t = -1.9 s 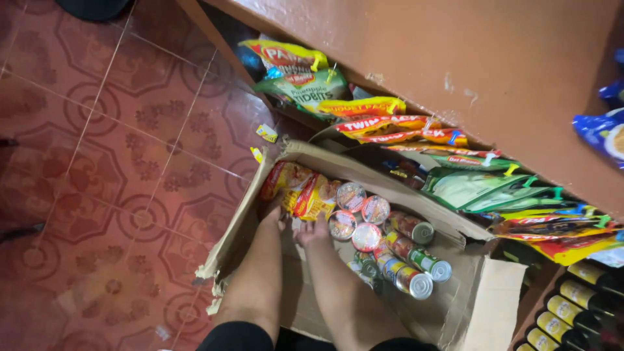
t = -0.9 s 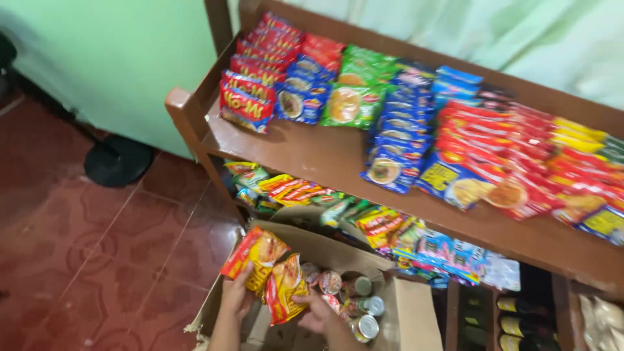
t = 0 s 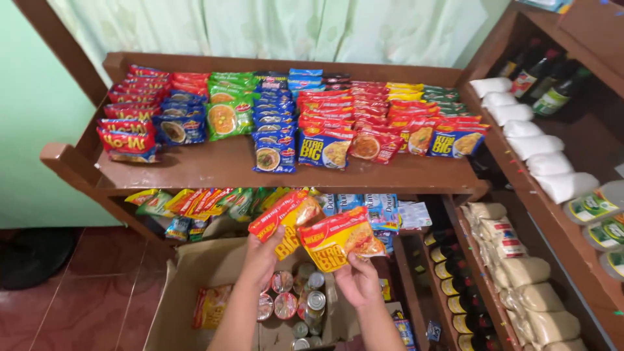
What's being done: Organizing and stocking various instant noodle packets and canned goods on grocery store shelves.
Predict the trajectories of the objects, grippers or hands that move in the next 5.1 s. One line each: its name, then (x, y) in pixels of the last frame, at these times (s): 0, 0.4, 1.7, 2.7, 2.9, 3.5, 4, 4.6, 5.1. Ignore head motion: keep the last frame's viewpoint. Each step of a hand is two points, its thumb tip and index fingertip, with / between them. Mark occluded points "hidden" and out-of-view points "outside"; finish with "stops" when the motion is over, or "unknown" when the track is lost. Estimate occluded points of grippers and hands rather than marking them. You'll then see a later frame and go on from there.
yellow Xtra Big noodle packet: (341, 241) (354, 248) (242, 220) (212, 144) (213, 143) (221, 145) stops
yellow Xtra Big noodle packets: (286, 222) (324, 231) (247, 189) (226, 120) (218, 120) stops
left hand: (282, 227)/(281, 215) (329, 256)/(321, 224) (228, 215)/(214, 186) (202, 153)/(193, 140) (204, 145)/(194, 135) (203, 160)/(195, 151) (184, 167)/(175, 156) (240, 301)/(231, 295) (244, 283)/(240, 287)
right hand: (351, 254)/(349, 231) (351, 259)/(357, 235) (267, 190)/(272, 156) (232, 119)/(231, 102) (222, 120)/(226, 112) (204, 173)/(209, 150) (202, 213)/(203, 204) (269, 290)/(267, 292) (267, 301)/(266, 304)

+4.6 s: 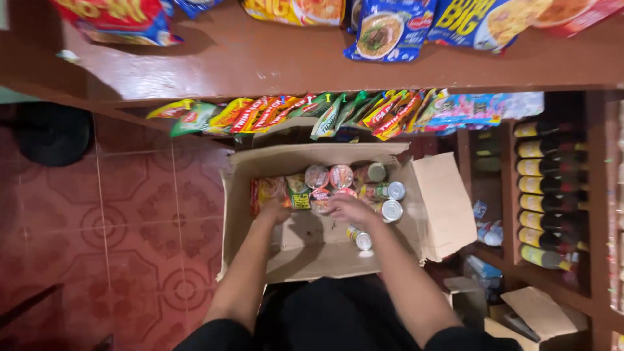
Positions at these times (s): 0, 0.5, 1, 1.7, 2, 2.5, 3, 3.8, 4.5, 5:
yellow Xtra Big noodle packets: (268, 194) (268, 194) (273, 195) (268, 182) (308, 169) (369, 163) (444, 181) (401, 155) (473, 144) (474, 137)
green Xtra Big noodle packet: (299, 192) (299, 192) (303, 198) (328, 206) (400, 212) (528, 245) (586, 309) (565, 290) outside outside
left hand: (295, 210)/(284, 201) (297, 188)/(290, 187) (279, 192)/(285, 187) (257, 208)/(269, 191) (299, 205)/(323, 187) (410, 228)/(411, 199) (562, 320)/(546, 254) (450, 258)/(440, 207) (580, 214)/(569, 177) (598, 186)/(578, 155)
right hand: (331, 204)/(328, 204) (315, 193)/(314, 196) (310, 201)/(306, 202) (343, 223)/(335, 195) (416, 244)/(417, 197) (531, 290)/(537, 238) outside/(585, 283) (585, 312)/(575, 273) outside outside

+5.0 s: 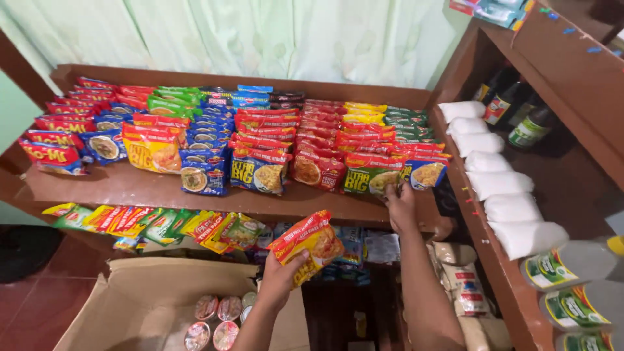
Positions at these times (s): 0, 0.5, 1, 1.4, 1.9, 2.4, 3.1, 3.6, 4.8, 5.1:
yellow Xtra Big noodle packets: (307, 247) (317, 238) (325, 238) (328, 237) (309, 243) (331, 243) (376, 248) (363, 243) (403, 207) (412, 177)
left hand: (306, 252)/(301, 235) (317, 245)/(312, 230) (325, 243)/(318, 224) (328, 241)/(322, 222) (306, 246)/(292, 228) (302, 236)/(303, 233) (348, 233)/(343, 237) (326, 237)/(323, 238) (394, 201)/(386, 186) (395, 177)/(389, 169)
right hand: (388, 184)/(389, 178) (378, 178)/(394, 180) (354, 193)/(381, 181) (360, 192)/(378, 184) (383, 204)/(359, 197) (353, 227)/(344, 226) (423, 239)/(403, 227) (409, 230)/(395, 230) (438, 203)/(432, 203) (432, 192)/(441, 182)

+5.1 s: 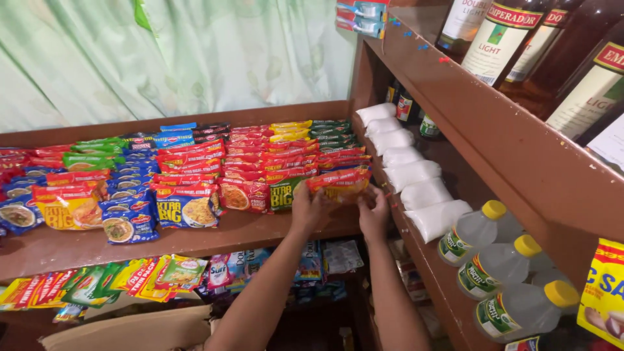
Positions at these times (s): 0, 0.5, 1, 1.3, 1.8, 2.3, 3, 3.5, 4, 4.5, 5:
left hand: (320, 189)/(314, 183) (323, 202)/(314, 189) (322, 208)/(318, 195) (324, 235)/(317, 230) (252, 316)/(258, 301) outside outside outside outside outside outside
right hand: (359, 197)/(365, 186) (337, 202)/(366, 187) (339, 199)/(367, 188) (336, 201)/(370, 186) (242, 330)/(237, 298) (215, 308)/(212, 298) outside outside outside outside outside

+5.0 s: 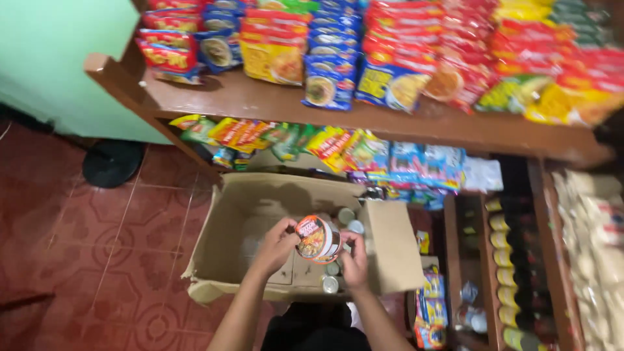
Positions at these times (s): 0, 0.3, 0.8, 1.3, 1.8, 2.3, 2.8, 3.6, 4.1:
orange-lidded instant noodle cup: (313, 237) (341, 254) (418, 315) outside outside outside outside outside hidden
orange-lidded instant noodle cup: (327, 248) (349, 268) (409, 324) outside outside outside hidden hidden hidden
left hand: (297, 238)/(298, 233) (335, 254)/(338, 236) (401, 299)/(414, 276) outside outside outside outside outside outside
right hand: (338, 249)/(341, 239) (364, 266)/(363, 254) (391, 339)/(451, 322) outside outside outside outside outside outside

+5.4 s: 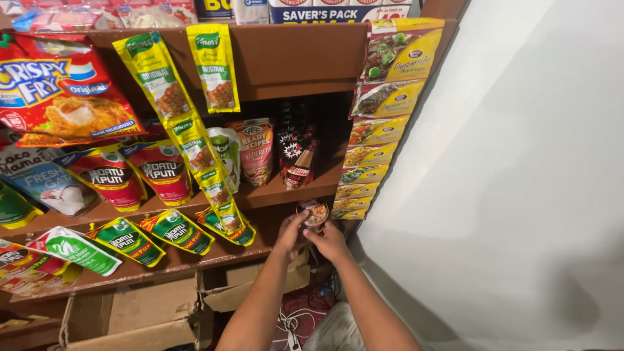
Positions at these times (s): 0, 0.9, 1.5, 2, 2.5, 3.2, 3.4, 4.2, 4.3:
orange-lidded instant noodle cup: (315, 214) (307, 238) (307, 238) hidden hidden hidden hidden hidden hidden
left hand: (305, 212)/(307, 216) outside/(225, 345) outside outside outside outside outside outside outside
right hand: (305, 230)/(313, 220) outside outside outside outside outside outside outside outside

